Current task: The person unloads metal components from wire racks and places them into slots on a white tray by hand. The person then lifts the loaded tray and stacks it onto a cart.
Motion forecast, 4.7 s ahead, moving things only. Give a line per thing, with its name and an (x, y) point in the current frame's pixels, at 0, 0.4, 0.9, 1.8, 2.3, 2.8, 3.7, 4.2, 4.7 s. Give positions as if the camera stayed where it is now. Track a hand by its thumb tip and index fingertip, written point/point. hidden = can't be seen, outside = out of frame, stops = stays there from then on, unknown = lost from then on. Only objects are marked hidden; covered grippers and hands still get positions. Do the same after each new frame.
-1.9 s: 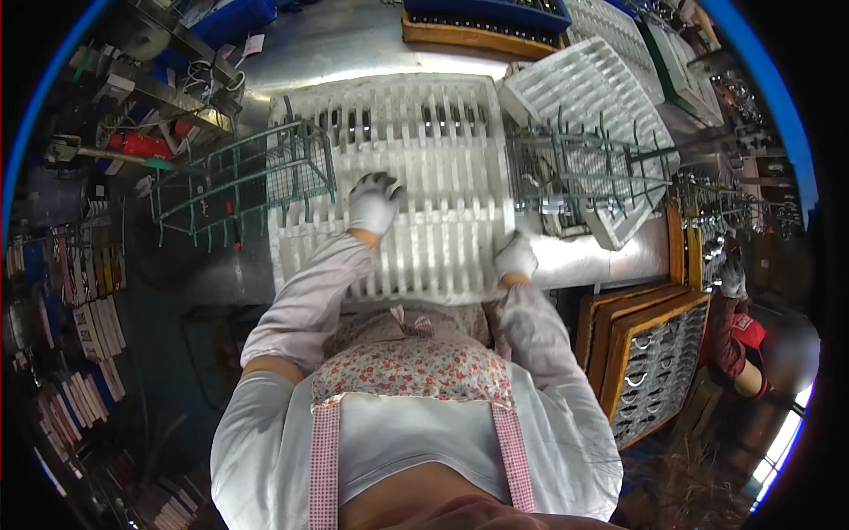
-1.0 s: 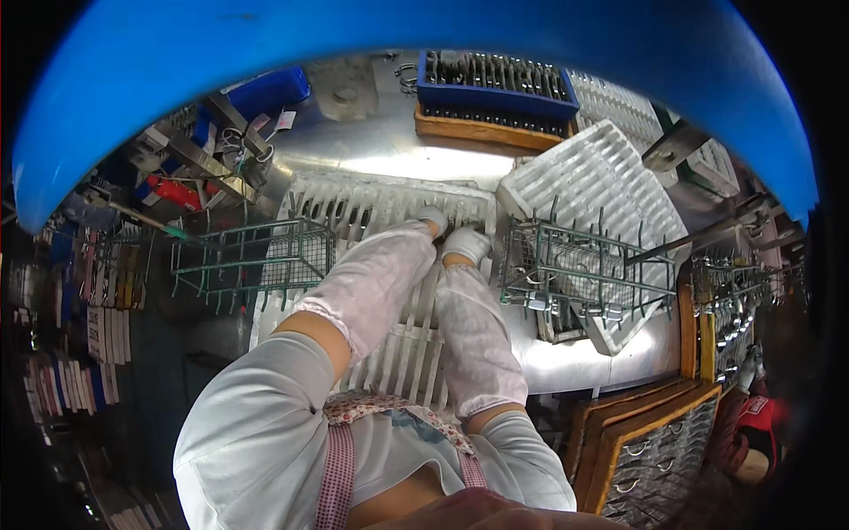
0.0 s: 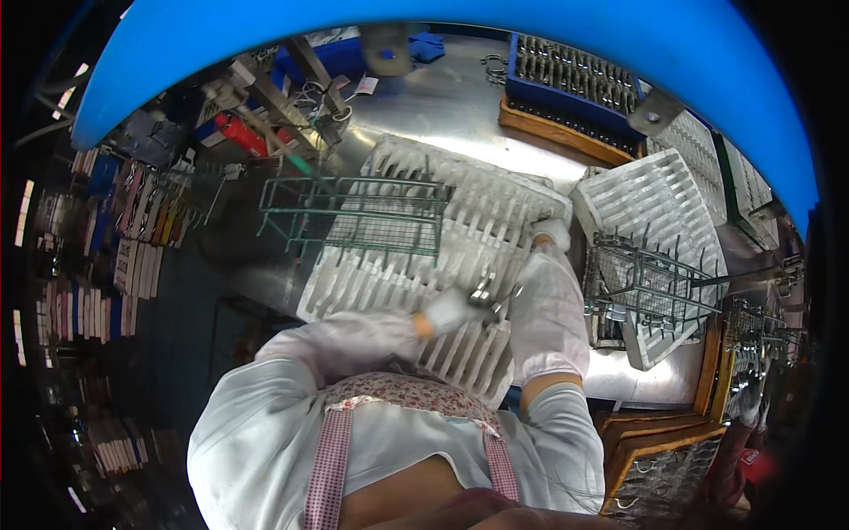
green wire hanging rack: (358, 215) (358, 215) (358, 215) (373, 217) (379, 232) (401, 231) (435, 243) (435, 246) (448, 248)
bunch of chrome handles: (488, 297) (328, 253) (312, 256) (291, 261) (376, 164) (379, 141) (387, 146) (450, 145) hidden
bunch of chrome handles: (544, 216) (493, 274) hidden hidden hidden hidden hidden hidden hidden
left hand: (482, 314)/(483, 307) (331, 266)/(335, 255) (353, 221)/(352, 221) (300, 261)/(303, 262) (372, 188)/(366, 180) (385, 158)/(380, 155) (387, 153)/(381, 147) (449, 162)/(447, 162) (484, 223)/(488, 220)
right hand: (542, 220)/(548, 225) (493, 290)/(500, 286) (432, 228)/(436, 225) (347, 263)/(354, 227) (370, 289)/(369, 263) (383, 297)/(383, 282) (398, 302)/(402, 296) (406, 299)/(407, 296) (416, 303)/(417, 302)

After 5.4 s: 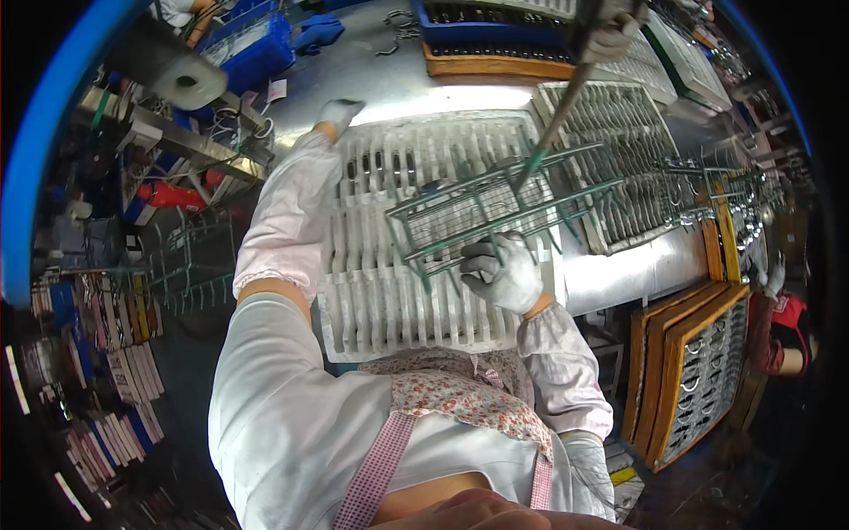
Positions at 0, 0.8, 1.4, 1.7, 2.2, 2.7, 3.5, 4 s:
green wire hanging rack: (501, 209) (546, 198) stops
bunch of chrome handles: hidden (368, 170) (321, 163) (373, 154) (344, 154) (349, 294) (397, 298) (406, 291)
bunch of chrome handles: hidden hidden (357, 159) (404, 149) (401, 148) (444, 330) (605, 245) (603, 237)
left hand: (374, 106)/(366, 113) (363, 151)/(353, 155) (336, 158)/(321, 159) (384, 147)/(370, 150) (373, 158)/(368, 169) (351, 290)/(357, 286) (389, 282)/(401, 277) (398, 276)/(411, 273)
right hand: (471, 277)/(475, 271) (374, 221)/(375, 196) (378, 155)/(391, 151) (408, 160)/(419, 161) (393, 157)/(399, 160) (441, 320)/(436, 318) (623, 231)/(612, 236) (619, 225)/(612, 229)

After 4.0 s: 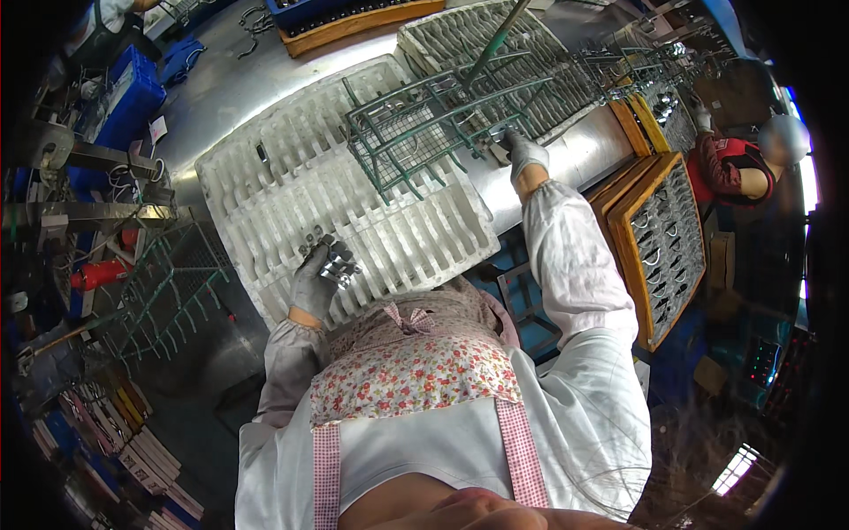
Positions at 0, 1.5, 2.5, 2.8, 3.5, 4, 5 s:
white slotted foam tray: (338, 193) (338, 193) (341, 180) (360, 118) (419, 25) stops
bunch of chrome handles: (332, 258) (306, 198) (291, 147) (352, 251) (325, 306) (291, 320) (244, 315)
bunch of chrome handles: (496, 140) (471, 157) (506, 130) (506, 130) hidden hidden hidden
left hand: (319, 248)/(330, 241) (313, 183)/(319, 180) (289, 137)/(300, 144) (355, 249)/(357, 249) (325, 293)/(326, 290) (298, 313)/(301, 315) (252, 315)/(242, 300)
right hand: (508, 124)/(503, 131) (475, 148)/(478, 159) (479, 235)/(475, 238) (485, 182)/(480, 187) (481, 156)/(483, 158) (468, 192)/(472, 186) (450, 209)/(455, 199)

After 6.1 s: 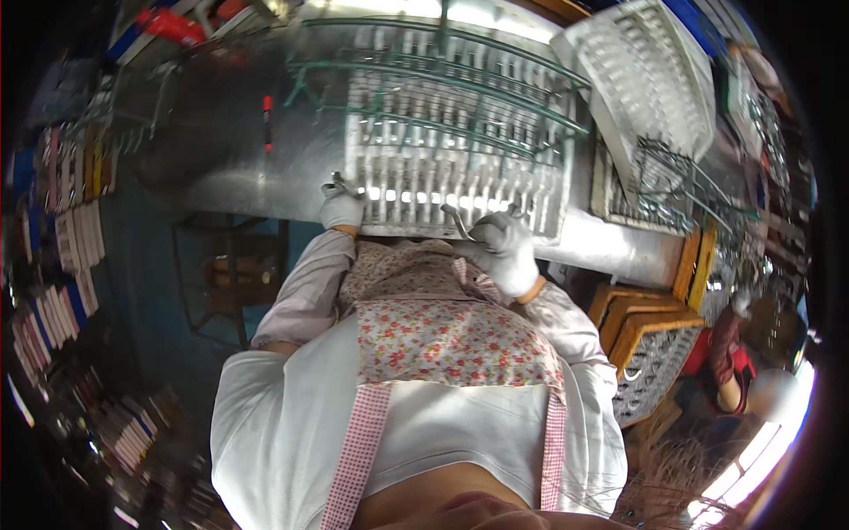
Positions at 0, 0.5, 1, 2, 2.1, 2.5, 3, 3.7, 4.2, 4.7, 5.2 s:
bunch of chrome handles: (341, 185) (341, 184) (341, 199) outside (386, 2) (408, 56) (425, 60) hidden hidden hidden hidden
bunch of chrome handles: (478, 223) (523, 205) (520, 210) (498, 38) (507, 52) (532, 77) (545, 83) hidden hidden hidden hidden
bunch of chrome handles: hidden hidden hidden hidden hidden hidden hidden hidden (516, 201) (502, 204) (580, 225)
left hand: (363, 194)/(344, 196) (349, 192)/(340, 191) (356, 192)/(354, 207) (344, 9)/(348, 4) (377, 20)/(379, 17) (405, 74)/(401, 65) (438, 51)/(428, 50) (351, 44)/(356, 55) (380, 198)/(362, 198) (386, 193)/(373, 193) (383, 191)/(382, 196)
right hand: (466, 240)/(483, 231) (521, 206)/(526, 208) (510, 206)/(521, 214) (516, 60)/(493, 41) (523, 78)/(499, 57) (535, 104)/(534, 91) (540, 98)/(536, 88) (604, 120)/(599, 117) (509, 204)/(518, 202) (487, 200)/(499, 201) (588, 214)/(578, 210)

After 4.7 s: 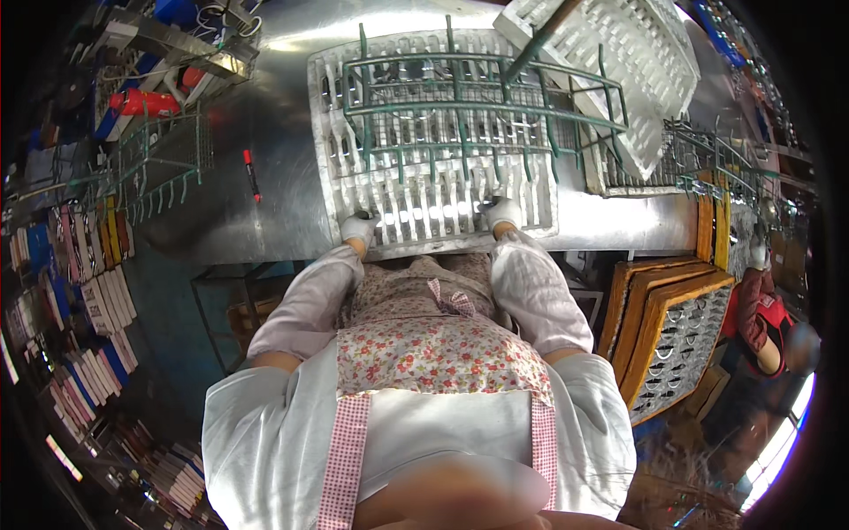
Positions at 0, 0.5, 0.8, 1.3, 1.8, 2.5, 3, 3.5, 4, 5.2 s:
bunch of chrome handles: (490, 207) (553, 216) (542, 203) (548, 171) (572, 156) (572, 156) (572, 156) hidden hidden hidden
bunch of chrome handles: (367, 216) (367, 223) (392, 213) (385, 218) (450, 215) (507, 182) (504, 147) (520, 180) hidden hidden
left hand: (379, 217)/(368, 219) (371, 217)/(373, 221) (390, 204)/(395, 208) (383, 209)/(387, 209) (443, 217)/(452, 222) (390, 197)/(410, 201) (354, 205)/(372, 206) (355, 201)/(371, 202) (344, 207)/(351, 217) (404, 205)/(389, 216)
right hand: (482, 204)/(494, 202) (574, 199)/(563, 197) (577, 170)/(564, 176) (573, 148)/(555, 158) (457, 234)/(464, 227) (528, 167)/(526, 186) (511, 146)/(503, 152) (543, 167)/(534, 172) (509, 201)/(503, 198) (447, 207)/(452, 201)

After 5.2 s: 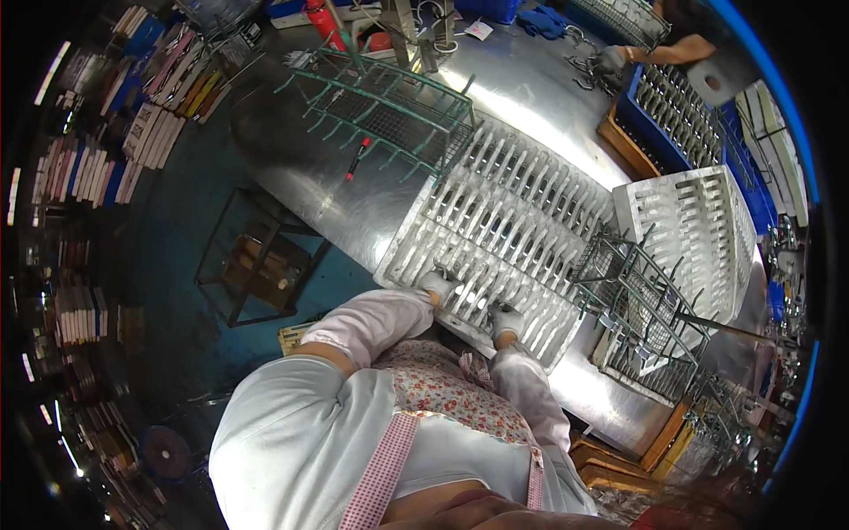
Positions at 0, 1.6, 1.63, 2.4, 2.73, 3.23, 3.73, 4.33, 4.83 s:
bunch of chrome handles: (495, 305) (493, 307) (489, 309) (573, 220) (520, 107) (513, 127) (526, 156) (542, 172) hidden
bunch of chrome handles: (447, 276) (455, 287) (455, 290) (469, 290) (475, 298) (320, 174) (409, 61) (461, 115) hidden
left hand: (460, 283)/(441, 281) (463, 296)/(455, 288) (462, 298)/(453, 289) (475, 295)/(463, 294) (482, 299)/(463, 296) (321, 166)/(328, 167) (407, 70)/(406, 74) (448, 121)/(451, 115) (408, 72)/(411, 84)
right hand: (489, 308)/(495, 307) (483, 306)/(491, 313) (481, 307)/(489, 313) (560, 225)/(564, 214) (518, 124)/(514, 100) (516, 137)/(525, 131) (525, 176)/(522, 168) (530, 184)/(535, 179) (599, 214)/(602, 215)

